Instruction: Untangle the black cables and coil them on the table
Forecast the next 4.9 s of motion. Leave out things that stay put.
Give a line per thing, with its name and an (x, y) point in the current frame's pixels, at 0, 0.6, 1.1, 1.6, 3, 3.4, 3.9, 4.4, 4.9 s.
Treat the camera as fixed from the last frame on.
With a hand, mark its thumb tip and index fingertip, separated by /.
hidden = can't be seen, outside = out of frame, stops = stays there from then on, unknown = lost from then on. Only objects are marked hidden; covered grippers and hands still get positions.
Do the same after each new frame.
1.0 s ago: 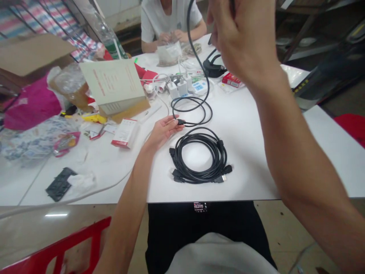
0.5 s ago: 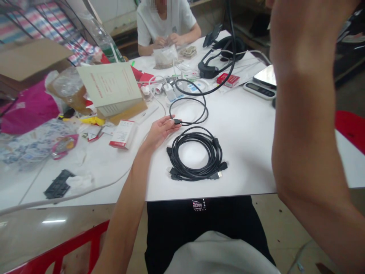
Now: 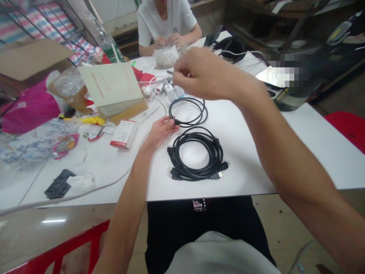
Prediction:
short black cable: (188, 110) (179, 112) (179, 108) (180, 50) (178, 142) (181, 134) (184, 127) (200, 105) (187, 131)
bundle of coiled black cables: (197, 155) (197, 155) (197, 155) (197, 155) (193, 153) (195, 142) (196, 140) (198, 140) (190, 135)
left hand: (176, 121)/(174, 119) (174, 117)/(171, 120) (171, 115)/(173, 112) (188, 141)/(190, 129) (181, 124)/(184, 124) (179, 123)/(183, 122) (172, 118)/(183, 120) (186, 132)/(184, 123) (180, 124)/(175, 115)
right hand: (176, 78)/(190, 83) (185, 130)/(187, 125) (179, 122)/(187, 124) (180, 22)/(175, 46) (185, 171)/(191, 159) (191, 156)/(202, 148) (186, 151)/(204, 144) (193, 123)/(207, 131) (181, 155)/(193, 144)

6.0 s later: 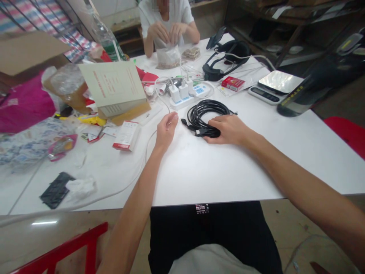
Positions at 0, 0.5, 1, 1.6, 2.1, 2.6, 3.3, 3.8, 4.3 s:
short black cable: (206, 118) (221, 105) hidden hidden hidden hidden hidden hidden hidden
bundle of coiled black cables: (208, 119) (223, 106) (218, 107) (222, 109) (222, 109) (222, 109) (222, 109) (223, 107) (233, 104)
left hand: (178, 116)/(178, 113) (182, 113)/(181, 115) (176, 110)/(178, 115) (176, 109)/(177, 119) (177, 110)/(177, 118) (172, 107)/(174, 118) stops
right hand: (206, 137)/(212, 129) (212, 122)/(219, 114) (216, 115)/(222, 96) (218, 109)/(222, 92) (232, 100)/(234, 81) (219, 114)/(224, 88) (219, 109)/(225, 90) (208, 126)/(217, 116) (216, 117)/(226, 112)

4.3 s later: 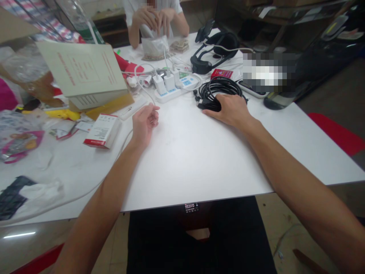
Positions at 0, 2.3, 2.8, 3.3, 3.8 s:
short black cable: hidden hidden hidden (186, 51) (173, 91)
left hand: (154, 99)/(156, 111) (161, 104)/(161, 113) (160, 104)/(160, 113) (155, 99)/(161, 111) (153, 99)/(162, 110)

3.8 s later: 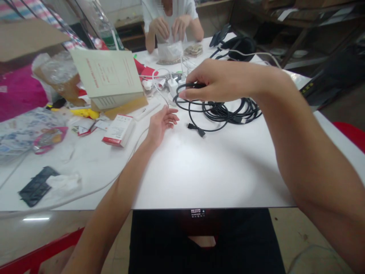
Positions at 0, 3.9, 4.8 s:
short black cable: (191, 95) (158, 127) (183, 117)
left hand: (168, 102)/(176, 113) (171, 133)/(174, 136) (162, 113)/(162, 108)
right hand: (181, 96)/(207, 94) (151, 154)/(165, 132) (188, 112)/(199, 126)

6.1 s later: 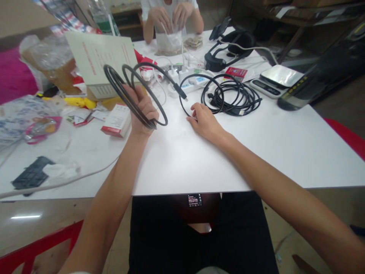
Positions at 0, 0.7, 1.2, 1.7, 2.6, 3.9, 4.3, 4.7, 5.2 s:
short black cable: (141, 94) (150, 94) (161, 97) (183, 115) (177, 130) (187, 114) (185, 116) (183, 124) (184, 126)
left hand: (129, 82)/(149, 96) (135, 79)/(154, 97) (140, 82)/(156, 96) (170, 89)/(174, 107) (177, 102)/(176, 105) (163, 89)/(175, 104) (161, 87)/(171, 103) (159, 88)/(173, 103) (165, 88)/(176, 104)
right hand: (189, 119)/(190, 112) (219, 89)/(220, 93) (215, 84)/(216, 87) (186, 110)/(187, 125) (173, 133)/(182, 138) unknown

